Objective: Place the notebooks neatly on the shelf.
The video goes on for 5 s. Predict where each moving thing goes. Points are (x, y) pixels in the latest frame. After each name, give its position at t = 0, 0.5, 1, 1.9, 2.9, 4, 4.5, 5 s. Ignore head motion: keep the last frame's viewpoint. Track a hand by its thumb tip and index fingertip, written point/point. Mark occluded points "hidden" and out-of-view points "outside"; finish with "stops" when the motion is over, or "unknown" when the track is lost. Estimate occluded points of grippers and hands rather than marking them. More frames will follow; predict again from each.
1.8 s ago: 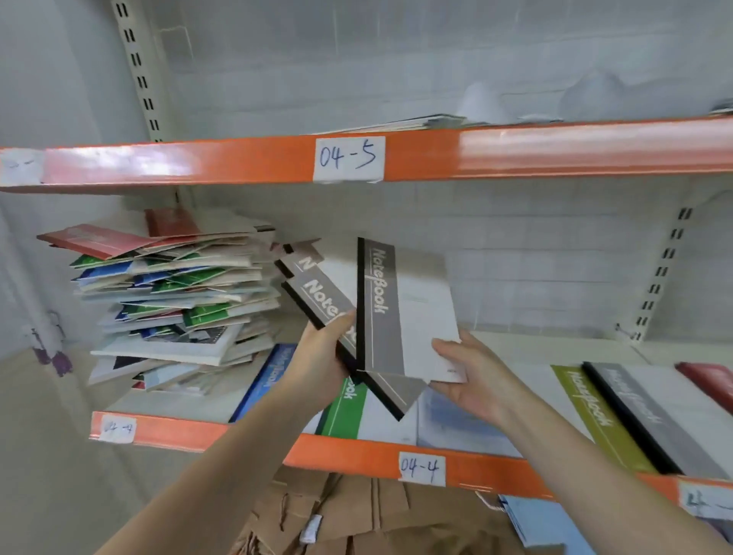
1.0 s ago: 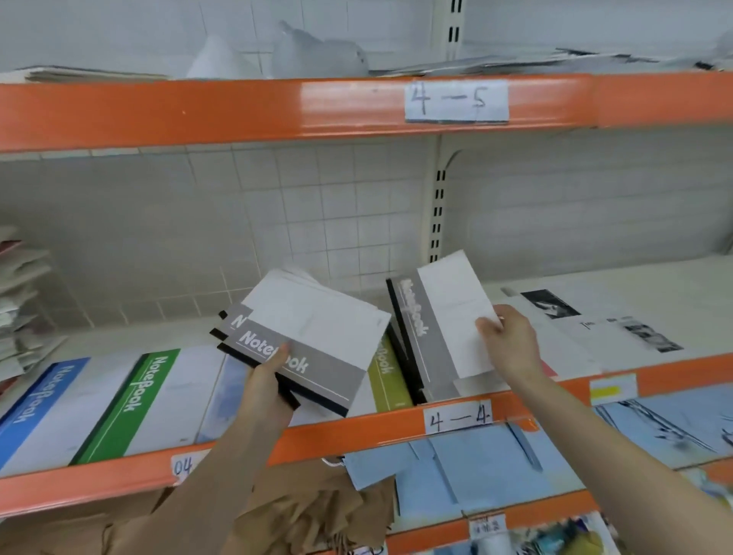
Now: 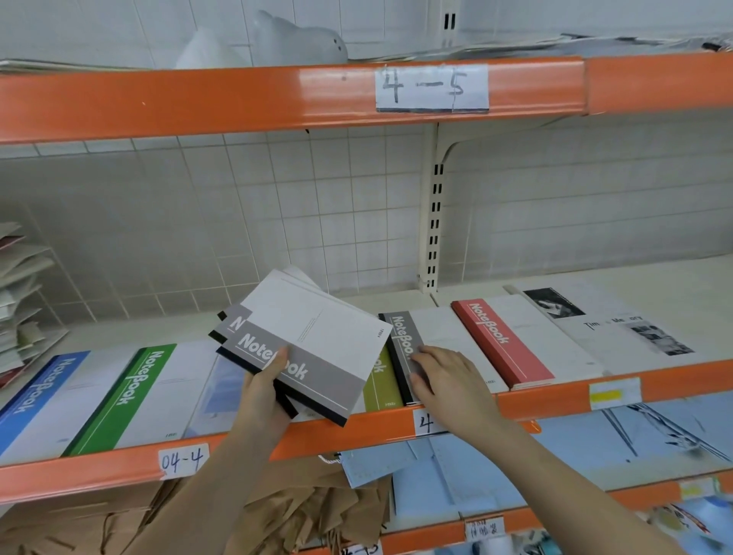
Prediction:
gray and white notebook: (438, 347) (438, 347) (440, 345) (455, 390) hidden hidden hidden hidden
gray and white notebook: (306, 346) (305, 345) (308, 345) (447, 327) (435, 348) (458, 378) (458, 378) hidden
bunch of gray and white notebooks: (235, 324) (235, 323) (237, 319) (323, 338) (305, 342) (456, 285) (443, 307) (430, 350)
left hand: (291, 349)/(288, 340) (291, 350)/(286, 343) (295, 349)/(292, 341) (323, 340)/(302, 321) (300, 345)/(285, 330) (396, 286)/(417, 298) (408, 327)/(412, 309) (393, 343)/(402, 338)
right hand: (412, 368)/(410, 352) (406, 403)/(403, 357) (408, 403)/(404, 360) (489, 322)/(490, 321) (422, 366)/(416, 348) (491, 299)/(491, 292) (477, 311)/(477, 287) (459, 356)/(451, 339)

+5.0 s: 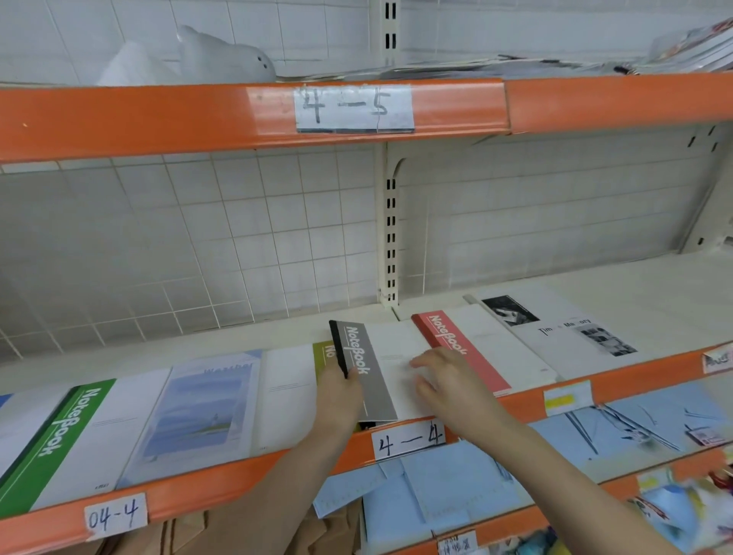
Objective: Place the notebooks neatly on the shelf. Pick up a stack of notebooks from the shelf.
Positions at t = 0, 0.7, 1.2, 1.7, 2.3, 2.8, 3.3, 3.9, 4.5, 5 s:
left hand: (351, 363)/(360, 357) (391, 411)/(378, 367) (388, 415)/(376, 374) (263, 396)/(275, 389) outside outside outside outside outside outside
right hand: (416, 373)/(409, 356) (408, 407)/(410, 372) (420, 409)/(411, 372) (338, 364)/(325, 365) outside outside outside outside outside outside

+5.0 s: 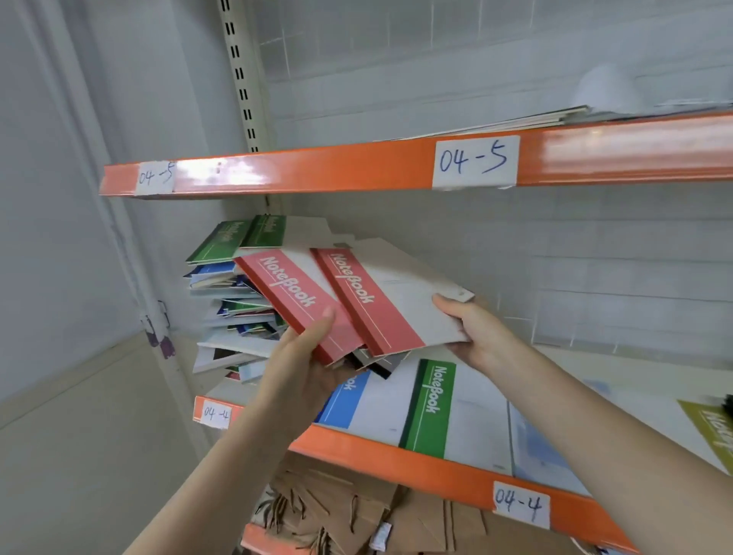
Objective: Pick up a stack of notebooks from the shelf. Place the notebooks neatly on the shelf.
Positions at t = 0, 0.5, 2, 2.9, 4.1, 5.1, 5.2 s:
red and white notebook: (389, 295) (666, 367) outside outside hidden hidden hidden
red and white notebook: (300, 298) (510, 339) outside (719, 418) outside outside outside
pair of gray and white notebooks: hidden (480, 340) (719, 429) (702, 437) outside outside outside
left hand: (332, 306)/(340, 299) (581, 396)/(564, 369) outside outside outside outside outside
right hand: (426, 300)/(432, 289) (668, 371)/(706, 351) outside outside outside outside outside

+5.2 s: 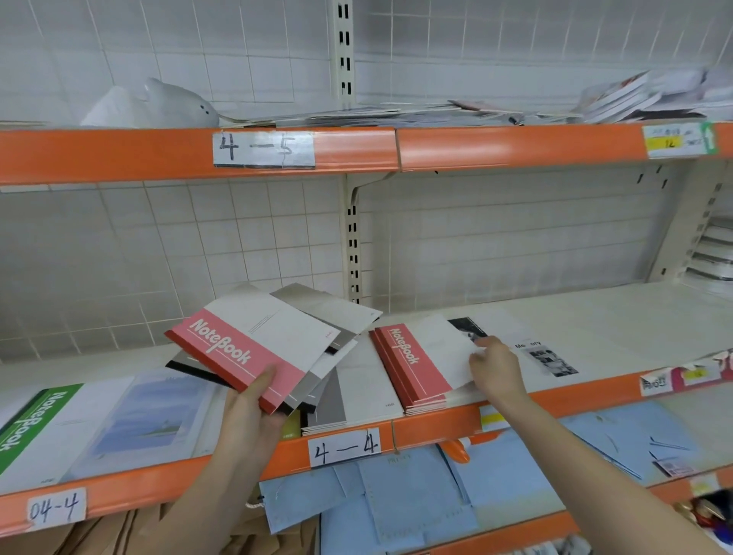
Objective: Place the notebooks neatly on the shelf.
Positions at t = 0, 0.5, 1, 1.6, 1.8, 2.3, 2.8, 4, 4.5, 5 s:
red and white notebook: (435, 357) (429, 360) (429, 363) (431, 363) (423, 369) stops
red and white notebook: (254, 344) (250, 349) (261, 349) (266, 354) (283, 349) (323, 353) (320, 362) (170, 368) (183, 368) (200, 369)
gray and white notebook: (334, 311) (334, 317) (346, 319) (350, 326) (370, 323) (390, 313) (374, 337) (270, 376) (236, 362) (131, 394)
gray and white notebook: hidden hidden hidden hidden hidden hidden hidden (254, 339) (265, 351) (284, 361)
pair of gray and white notebooks: (195, 366) (188, 371) (198, 371) (203, 374) (218, 364) (258, 362) (244, 361) (85, 381) (102, 372) (116, 361)
left hand: (278, 366)/(268, 352) (273, 370)/(267, 358) (283, 369)/(273, 352) (286, 377)/(278, 362) (299, 376)/(292, 356) (337, 383)/(327, 363) (317, 397)/(312, 373) (165, 385)/(160, 374) (173, 388)/(173, 372) (175, 388)/(192, 370)
right hand: (480, 356)/(480, 342) (474, 362)/(474, 349) (471, 372)/(474, 371) (472, 370)/(473, 371) (443, 344)/(436, 334) (386, 344)/(399, 356) (397, 343)/(409, 342) (370, 363)/(372, 350) (315, 393)/(319, 376) (295, 356)/(296, 357)

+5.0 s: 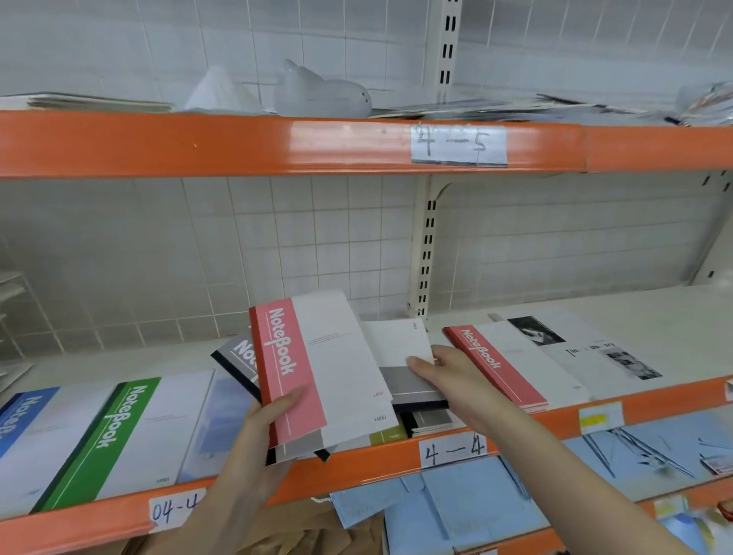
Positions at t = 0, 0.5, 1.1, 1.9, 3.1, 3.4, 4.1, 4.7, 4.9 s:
red and white notebook: (322, 368) (290, 367) (292, 373) (297, 373) (393, 366) (443, 354) (511, 342) (512, 326) (523, 357)
gray and white notebook: (401, 362) (448, 353) (447, 380) (433, 372) hidden hidden hidden (451, 401) (451, 401)
pair of gray and white notebooks: (240, 359) (205, 377) (210, 381) (216, 382) (311, 346) (371, 343) (463, 339) (443, 326) (413, 318)
left hand: (310, 390)/(305, 368) (282, 387)/(275, 371) (279, 393)/(270, 375) (279, 393)/(267, 379) (349, 362)/(359, 354) (423, 371)/(420, 350) (541, 379)/(491, 343) (451, 359)/(448, 332) (401, 350)/(422, 326)
right hand: (407, 356)/(402, 357) (490, 353)/(490, 362) (425, 449)/(414, 390) (398, 422)/(403, 393) (438, 385)/(442, 363) (502, 365)/(506, 384) (562, 356)/(576, 372) (567, 340)/(556, 342) (572, 353)/(561, 360)

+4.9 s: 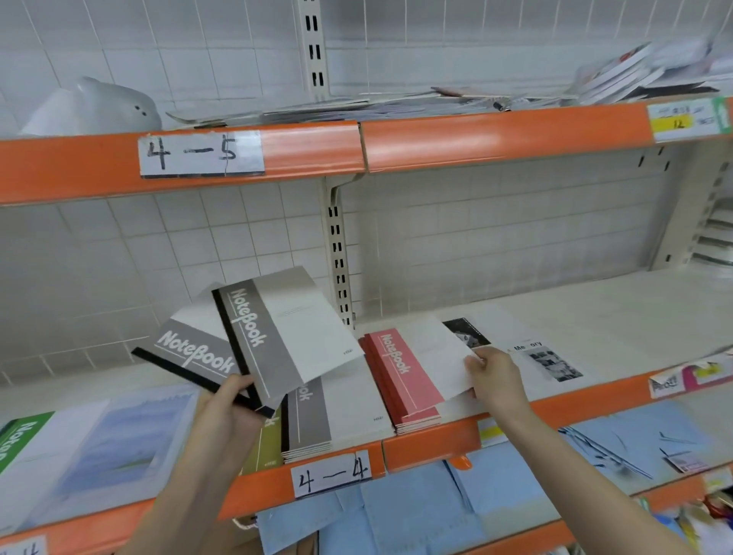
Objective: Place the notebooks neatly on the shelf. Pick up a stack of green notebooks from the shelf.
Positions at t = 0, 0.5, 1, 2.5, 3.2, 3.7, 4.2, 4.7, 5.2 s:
red and white notebook: (426, 366) (422, 374) (421, 374) (419, 374) (415, 371) (418, 373) (413, 372) (324, 374) hidden
pair of gray and white notebooks: (266, 338) (268, 353) (270, 366) (270, 394) (337, 393) (337, 394) (335, 395) (335, 395) hidden
left hand: (259, 373)/(267, 347) (259, 393)/(257, 356) (261, 408)/(263, 377) (252, 393)/(250, 375) (303, 416)/(305, 388) (309, 412)/(298, 385) (259, 416)/(259, 390) outside outside
right hand: (474, 359)/(466, 367) (474, 371)/(472, 365) (387, 425)/(383, 387) (379, 375)/(377, 363) (386, 409)/(395, 376) (397, 426)/(395, 376) (377, 403)/(380, 377) (117, 420)/(111, 428) outside

